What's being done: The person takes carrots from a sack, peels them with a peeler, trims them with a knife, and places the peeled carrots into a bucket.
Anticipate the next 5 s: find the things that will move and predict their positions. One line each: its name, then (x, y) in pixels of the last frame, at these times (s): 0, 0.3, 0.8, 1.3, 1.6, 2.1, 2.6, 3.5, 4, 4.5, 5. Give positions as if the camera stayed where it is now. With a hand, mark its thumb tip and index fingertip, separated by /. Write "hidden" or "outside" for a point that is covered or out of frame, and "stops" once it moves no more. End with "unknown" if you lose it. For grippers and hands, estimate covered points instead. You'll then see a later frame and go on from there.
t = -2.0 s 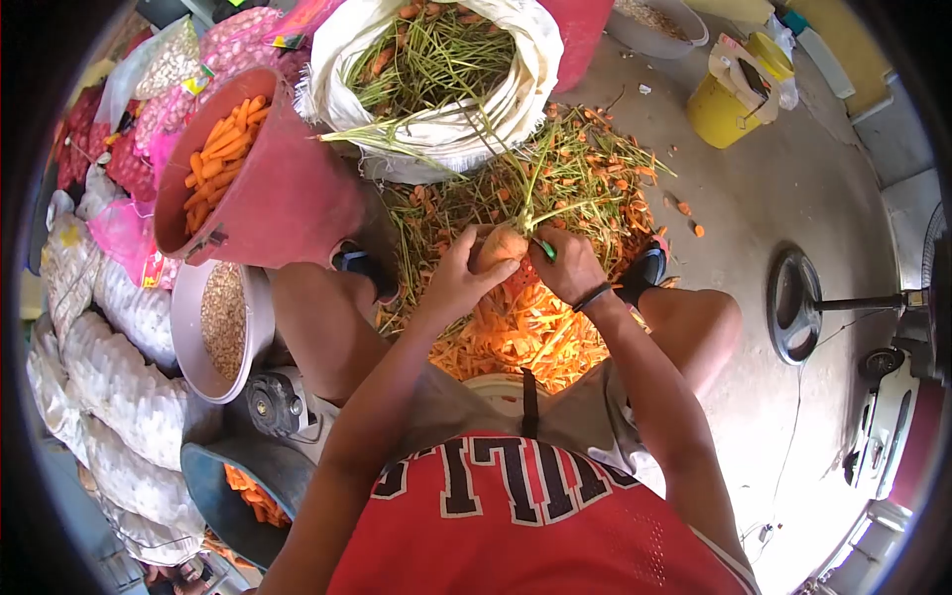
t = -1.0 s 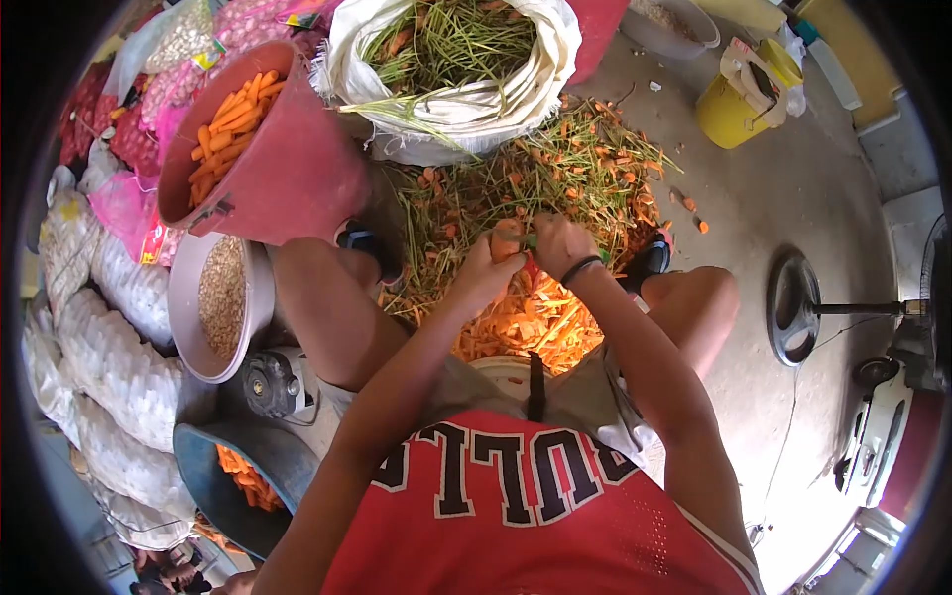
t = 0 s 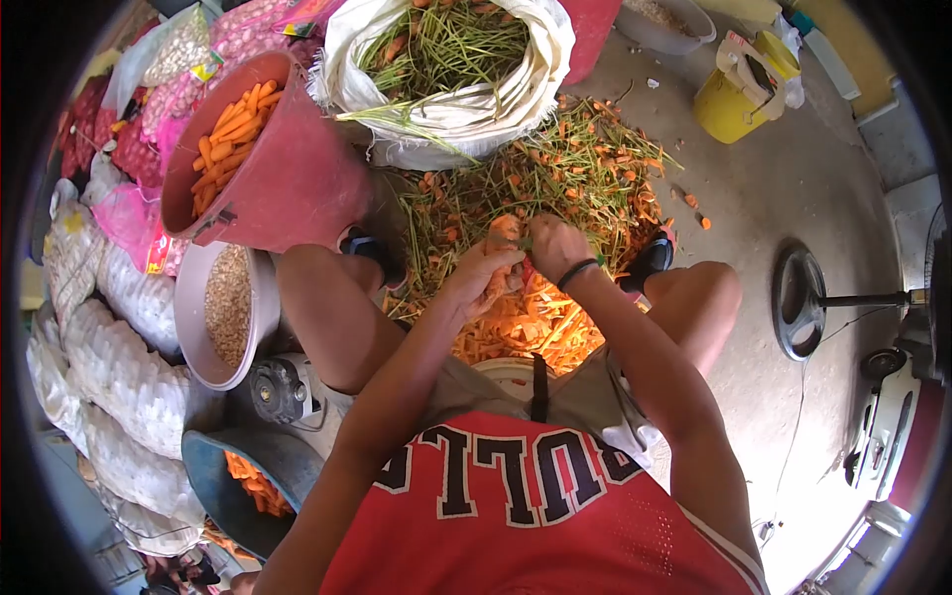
thick orange carrot: (501, 247) (508, 246) (498, 243) (500, 239) (503, 238) (493, 241) (503, 243) (496, 244) (504, 255) (472, 241) (493, 246)
green-handled knife: (527, 238) (523, 241) (518, 245) (517, 250) (518, 250) (550, 239) (527, 250) (516, 260) (533, 245) (549, 232) (530, 239)
orange-red Y-shaped peeler: (527, 271) (568, 267) (522, 273) (516, 277) (518, 278) (550, 277) (523, 280) (515, 287) (559, 283) (533, 264) (511, 273)
left hand: (518, 249)/(519, 248) (523, 257)/(522, 248) (514, 261)/(507, 246) (511, 259)/(510, 249) (517, 255)/(516, 248) (506, 260)/(505, 245) (517, 259)/(517, 252) (509, 265)/(508, 255) (521, 276)/(519, 267) (471, 216)/(484, 211) (497, 243)/(497, 232)
right hand: (535, 236)/(538, 230) (575, 239)/(581, 235) (525, 241)/(532, 233) (528, 251)/(533, 230) (532, 254)/(535, 238) (556, 254)/(571, 259) (533, 254)/(540, 238) (521, 262)/(530, 246) (569, 261)/(577, 264) (544, 240)/(549, 230) (521, 243)/(523, 233)

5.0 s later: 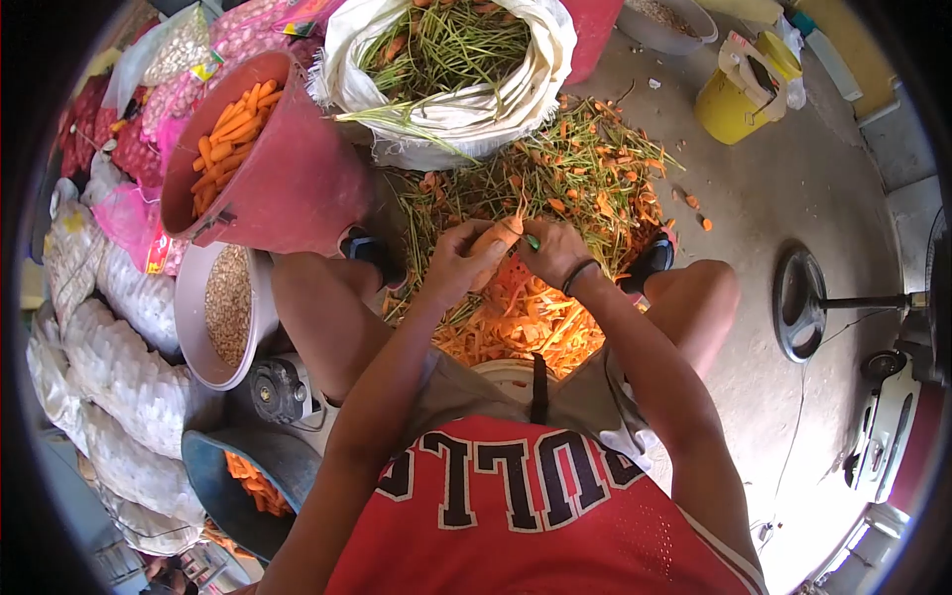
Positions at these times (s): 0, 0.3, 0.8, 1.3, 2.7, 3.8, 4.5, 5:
thick orange carrot: (494, 248) (460, 250) (487, 265) (483, 275) (484, 274) (480, 269) (487, 273) (485, 264)
green-handled knife: (531, 241) (543, 227) (585, 192) (575, 204) (562, 214) (551, 234) (606, 182) (595, 185)
orange-red Y-shaped peeler: (512, 275) (514, 259) (538, 215) (530, 229) (524, 235) (507, 257) (557, 202) (543, 208)
left hand: (497, 245)/(498, 234) (455, 223)/(469, 218) (485, 229)/(499, 222) (486, 246)/(508, 237) (488, 242)/(503, 234) (486, 236)/(508, 235) (489, 236)/(512, 234) (484, 227)/(505, 227)
right hand: (522, 245)/(524, 234) (521, 255)/(537, 219) (544, 213)/(569, 178) (534, 233)/(555, 188) (525, 242)/(538, 197) (515, 256)/(523, 211) (561, 193)/(586, 168) (549, 206)/(576, 167)

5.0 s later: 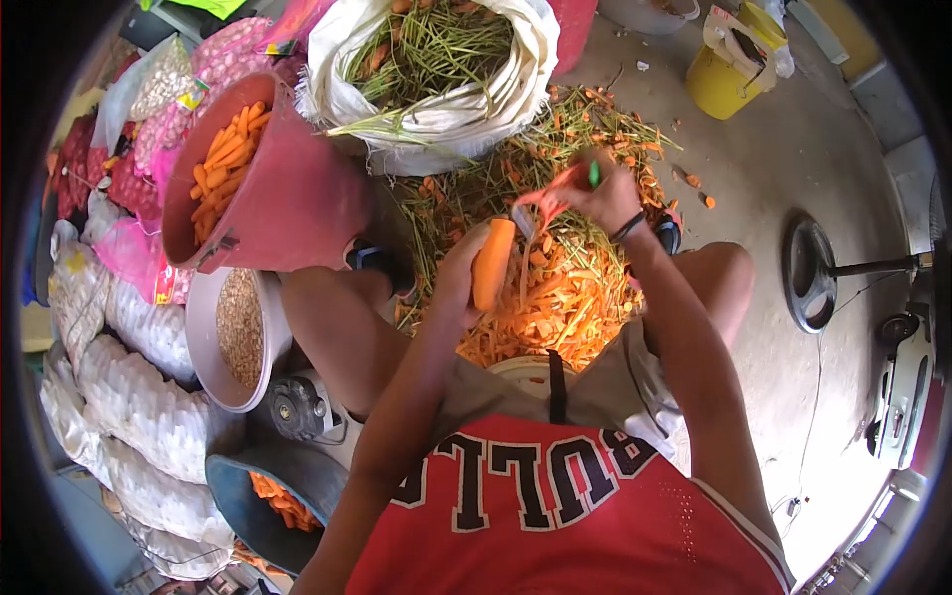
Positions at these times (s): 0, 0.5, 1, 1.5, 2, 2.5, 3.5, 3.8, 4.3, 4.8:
thick orange carrot: (491, 265) (486, 259) (490, 266) (495, 281) (501, 280) (474, 231) (472, 236) (255, 117) (207, 152) hidden
green-handled knife: (593, 174) (553, 219) (547, 230) (592, 179) (586, 185) (558, 220) (537, 273) (532, 284) (523, 267) (517, 259)
orange-red Y-shaped peeler: (544, 202) (517, 244) (512, 259) (546, 203) (549, 210) (531, 248) (559, 314) (548, 310) (535, 294) (532, 281)
left hand: (487, 228)/(508, 225) (484, 225)/(506, 224) (488, 232)/(511, 237) (494, 235)/(517, 238) (514, 244)/(518, 227) (482, 234)/(482, 211) (474, 223)/(486, 233) (242, 127)/(263, 109) (385, 39)/(392, 46) (398, 28)/(396, 36)
right hand: (550, 200)/(573, 158) (518, 251)/(529, 200) (515, 261)/(523, 208) (549, 199)/(573, 159) (562, 197)/(577, 180) (549, 221)/(547, 207) (557, 293)/(567, 295) (558, 295)/(548, 288) (545, 268)/(532, 263) (539, 257)/(524, 256)

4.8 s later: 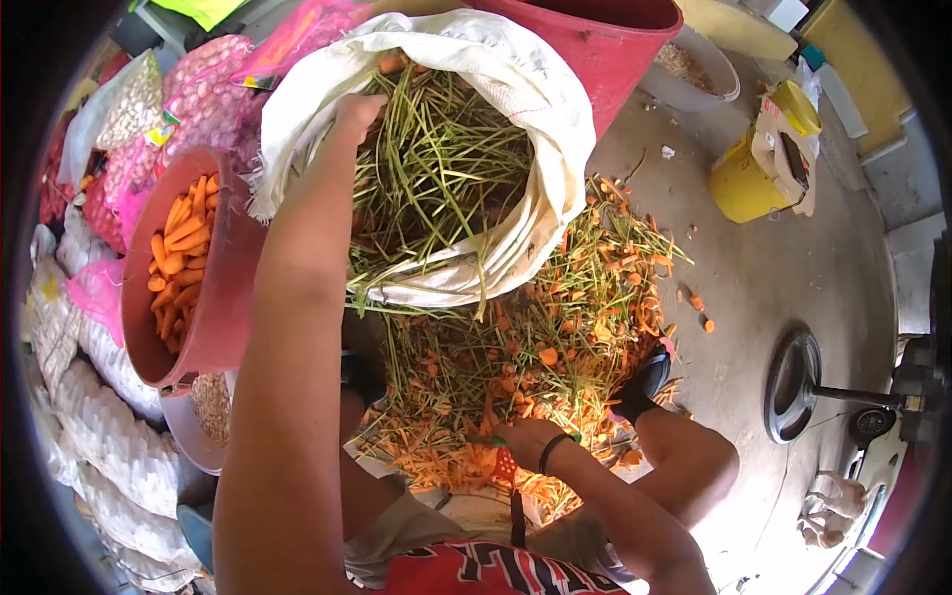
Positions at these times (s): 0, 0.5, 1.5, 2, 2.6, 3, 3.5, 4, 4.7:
tapered orange carrot: hidden (349, 79) (448, 458) (474, 469) (466, 470) (456, 475) (457, 486) (457, 490) (455, 497)
green-handled knife: (492, 440) (493, 431) (526, 435) (512, 446) (526, 462) (518, 476) (520, 480) (577, 434) (542, 464)
orange-red Y-shaped peeler: (504, 467) (494, 455) (503, 459) (486, 473) (479, 485) (479, 494) (478, 500) (523, 447) (495, 480)
left hand: (385, 98)/(382, 108) (355, 93)/(367, 81) (439, 459)/(447, 422) (483, 477)/(479, 456) (468, 458)/(486, 434) (457, 459)/(477, 437) (462, 466)/(482, 446) (464, 470)/(483, 450) (464, 479)/(482, 453)
right hand: (516, 445)/(500, 433) (504, 439)/(498, 421) (516, 449)/(521, 416) (499, 456)/(509, 436) (490, 482)/(506, 448) (483, 493)/(497, 464) (485, 494)/(495, 466) (529, 449)/(562, 418) (499, 484)/(518, 450)

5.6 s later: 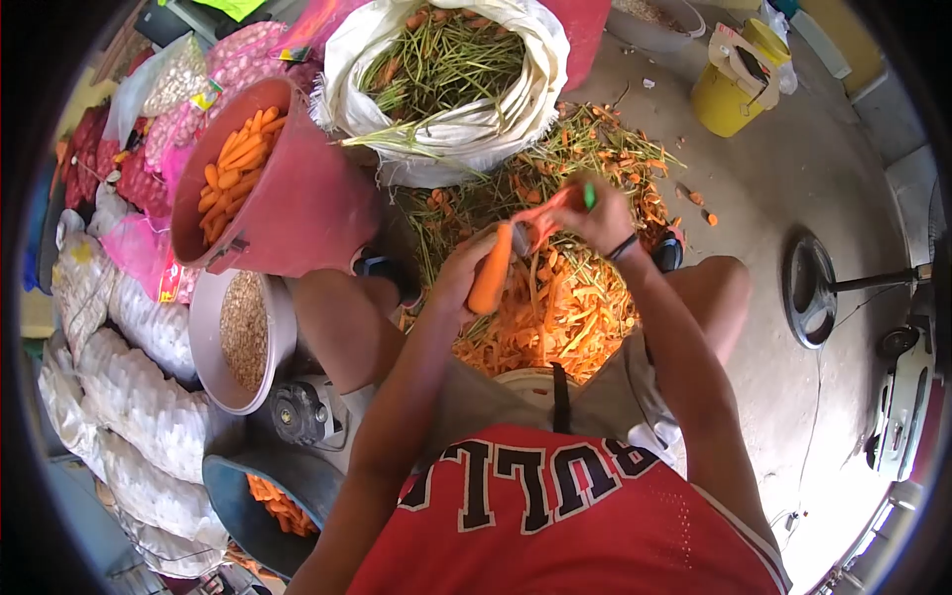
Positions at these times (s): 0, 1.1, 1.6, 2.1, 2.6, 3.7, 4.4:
tapered orange carrot: (491, 269) (491, 281) (489, 265) (497, 242) (498, 250) (198, 187) (198, 187)
green-handled knife: (589, 195) (592, 186) (584, 189) (537, 238) (533, 247) hidden hidden
orange-red Y-shaped peeler: (541, 219) (546, 209) (549, 214) (516, 266) (523, 278) (541, 279) (537, 276)
left hand: (497, 237)/(512, 231) (490, 243)/(506, 241) (483, 220)/(506, 217) (498, 236)/(496, 232) (512, 243)/(507, 238) (418, 51)/(408, 59) (411, 81)/(412, 95)
right hand: (546, 218)/(566, 182) (549, 207)/(571, 175) (558, 201)/(577, 175) (527, 241)/(529, 223) (529, 248)/(536, 236) (543, 263)/(539, 255) (548, 263)/(545, 253)

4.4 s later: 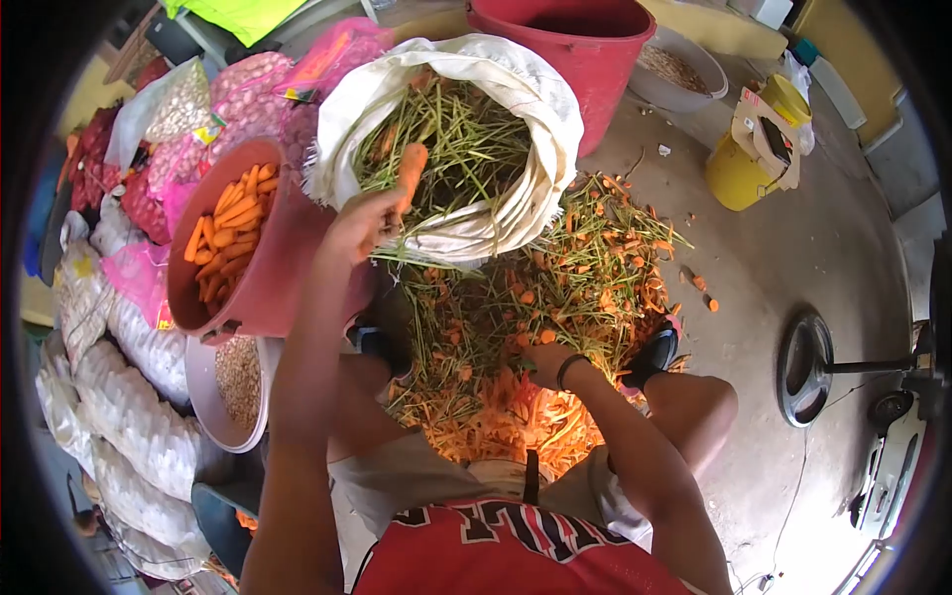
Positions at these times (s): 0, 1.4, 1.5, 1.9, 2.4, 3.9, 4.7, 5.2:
slender orange carrot: (408, 178) (465, 388) (480, 384) (492, 395) (482, 407) (481, 396) (482, 407) (481, 419)
green-handled knife: hidden (544, 370) (539, 380) (542, 371) (551, 367) (536, 395) (543, 391) (576, 359)
orange-red Y-shaped peeler: (521, 390) (518, 395) (513, 403) (532, 404) (508, 388) (498, 413) (503, 410) (528, 378)
left hand: (398, 189)/(400, 201) (472, 363)/(479, 349) (493, 376)/(493, 368) (502, 380)/(504, 364) (487, 381)/(504, 369) (484, 366)/(497, 350) (486, 376)/(503, 367) (494, 386)/(506, 373)
right hand: (532, 379)/(532, 364) (531, 379)/(536, 355) (528, 384)/(532, 360) (527, 389)/(538, 359) (519, 384)/(535, 348) (501, 415)/(515, 377) (506, 410)/(522, 379) (534, 376)/(556, 338)

